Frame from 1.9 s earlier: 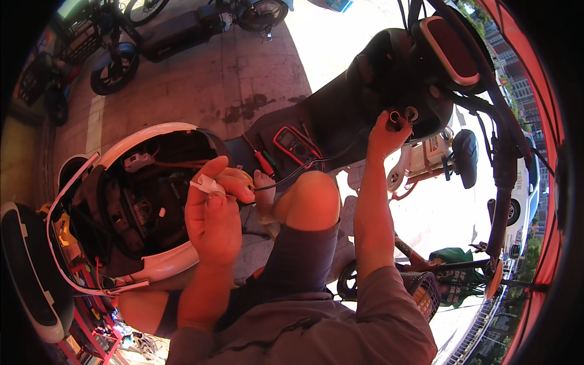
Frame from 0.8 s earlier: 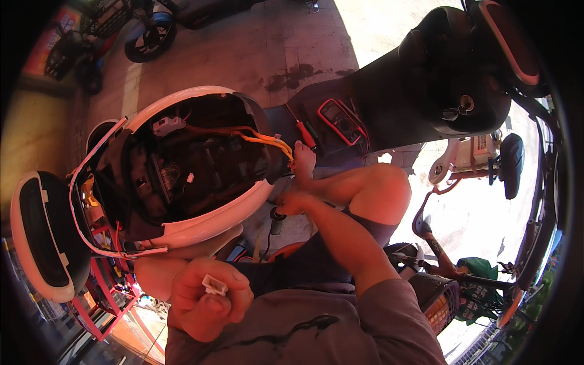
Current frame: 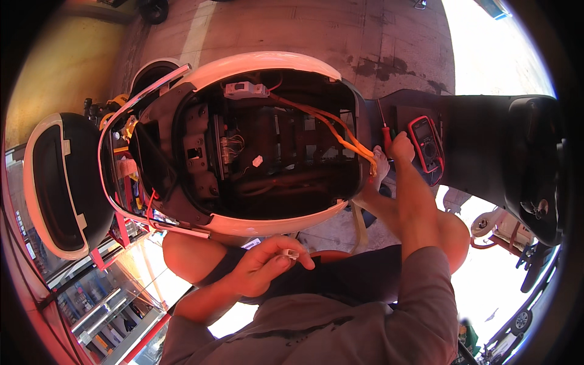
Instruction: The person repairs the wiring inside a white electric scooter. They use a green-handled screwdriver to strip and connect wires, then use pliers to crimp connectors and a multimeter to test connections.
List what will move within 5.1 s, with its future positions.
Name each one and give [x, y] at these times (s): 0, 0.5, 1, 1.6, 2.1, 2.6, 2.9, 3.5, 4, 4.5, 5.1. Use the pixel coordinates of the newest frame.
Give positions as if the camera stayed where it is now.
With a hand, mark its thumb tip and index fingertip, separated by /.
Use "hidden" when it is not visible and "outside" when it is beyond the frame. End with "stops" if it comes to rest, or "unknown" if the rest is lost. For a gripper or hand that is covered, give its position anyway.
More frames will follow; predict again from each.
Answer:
black throttle grip with cable and white connector: [290, 255] [284, 238] [286, 242] [281, 246] [281, 248] [277, 245] [274, 243] [274, 245] [281, 248] stops
green-handled screwdriver: hidden [394, 136] [405, 128] [337, 236] [321, 258] [338, 217] [335, 247] [322, 256] [311, 254] [309, 246] [311, 250]
left hand: [285, 261]/[303, 250] [280, 247]/[296, 239] [281, 246]/[294, 239] [275, 252]/[291, 236] [275, 246]/[287, 237] [277, 244]/[288, 237] [274, 245]/[283, 238] [276, 246]/[284, 239] [280, 246]/[288, 239] [281, 244]/[287, 235] [284, 244]/[292, 230]
right hand: [387, 136]/[400, 140] [395, 146]/[402, 145] [403, 137]/[409, 134] [305, 248]/[304, 230] [295, 260]/[298, 246] [322, 240]/[318, 212] [333, 266]/[322, 216] [298, 267]/[296, 245] [292, 260]/[291, 242] [284, 254]/[293, 237] [288, 254]/[294, 237]

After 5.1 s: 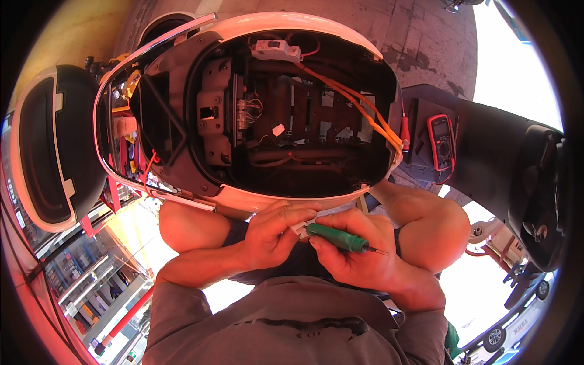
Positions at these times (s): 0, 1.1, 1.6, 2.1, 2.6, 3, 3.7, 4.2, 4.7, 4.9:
black throttle grip with cable and white connector: [300, 229] [298, 227] [299, 223] [298, 221] [297, 223] [294, 225] [307, 222] [305, 217] [292, 241] [294, 236]
green-handled screwdriver: [339, 238] [335, 231] [335, 225] [334, 226] [332, 224] [329, 232] [330, 201] [340, 200] [318, 247] [324, 242]
left hand: [299, 226]/[313, 212] [301, 226]/[313, 211] [302, 221]/[313, 206] [301, 220]/[313, 205] [303, 223]/[313, 207] [301, 223]/[309, 206] [311, 228]/[313, 216] [299, 223]/[308, 207] [290, 246]/[307, 207] [290, 248]/[300, 216]
right hand: [312, 239]/[322, 221] [314, 232]/[317, 217] [315, 230]/[319, 218] [312, 230]/[318, 216] [309, 230]/[319, 218] [305, 236]/[316, 220] [312, 216]/[316, 214] [321, 210]/[322, 205] [302, 262]/[300, 246] [311, 257]/[314, 246]

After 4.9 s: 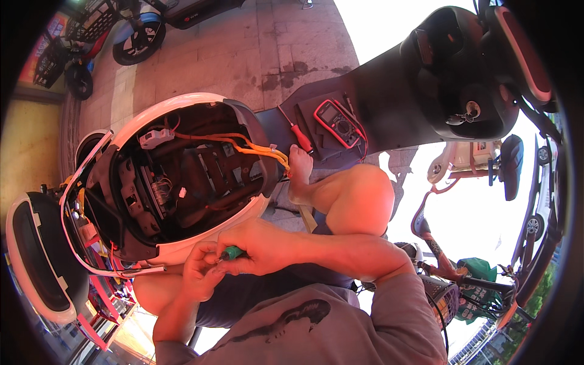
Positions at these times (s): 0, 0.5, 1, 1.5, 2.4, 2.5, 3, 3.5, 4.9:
black throttle grip with cable and white connector: [219, 261] [227, 245] [230, 244] [209, 273] [266, 276] [270, 279] [301, 311] [260, 329] [239, 317]
green-handled screwdriver: [232, 253] [244, 226] [240, 236] [414, 132] [309, 126] [311, 125] hidden hidden hidden
left hand: [219, 271]/[217, 245] [219, 251]/[221, 246] [220, 252]/[221, 243] [194, 276]/[197, 269] [253, 282]/[259, 278] [258, 286]/[265, 281] [288, 317]/[294, 311] [254, 338]/[254, 332] [236, 330]/[235, 320]
right hand: [227, 268]/[227, 259] [229, 246]/[228, 235] [225, 255]/[221, 237] [406, 132]/[394, 100] [314, 132]/[316, 125] [319, 126]/[321, 120] [309, 157]/[303, 116] [223, 218]/[207, 195] [216, 223]/[205, 203]

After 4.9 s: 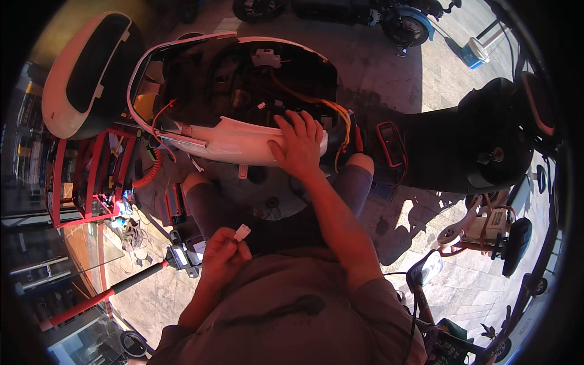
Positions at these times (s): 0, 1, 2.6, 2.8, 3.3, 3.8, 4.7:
black throttle grip with cable and white connector: [242, 233] [272, 251] hidden hidden hidden hidden hidden
left hand: [229, 245]/[235, 235] [257, 261]/[262, 253] [308, 230]/[313, 219] [291, 214]/[295, 200] [288, 173]/[296, 168] [199, 138]/[210, 132] [150, 145]/[161, 138]
right hand: [274, 143]/[280, 119] [262, 146]/[266, 116] [246, 124]/[243, 98] [242, 125]/[236, 98] [236, 127]/[237, 101] [196, 139]/[194, 111] [144, 154]/[150, 145]

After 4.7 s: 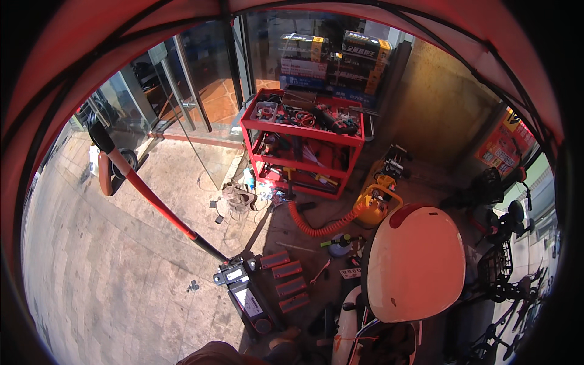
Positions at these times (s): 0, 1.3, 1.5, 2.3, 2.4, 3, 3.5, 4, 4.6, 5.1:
left hand: [352, 355]/[355, 356] [346, 357]/[359, 356] [341, 355]/[356, 357] [360, 349]/[370, 341] [358, 350]/[371, 343] [364, 354]/[375, 346] [369, 349]/[377, 344] stops
right hand: [345, 339]/[350, 335] outside outside outside outside outside outside outside outside outside

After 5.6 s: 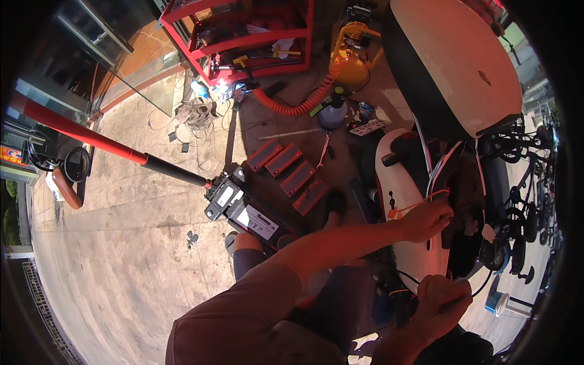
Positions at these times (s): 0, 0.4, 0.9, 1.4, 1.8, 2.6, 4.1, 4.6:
black throttle grip with cable and white connector: [488, 234] [372, 158] [316, 27] [261, 26] [217, 34] [216, 44] [216, 50] [219, 45]
left hand: [442, 224]/[445, 218] [390, 197]/[406, 200] [317, 39]/[334, 47] [259, 26]/[269, 27] [222, 33]/[224, 29] [217, 44]/[220, 42] [216, 49]/[221, 49] [213, 45]/[218, 49]
right hand: [470, 297]/[438, 300] [357, 246]/[344, 244] [366, 121]/[358, 91] outside/[275, 2] outside outside [187, 15]/[187, 17] [194, 8]/[195, 9]

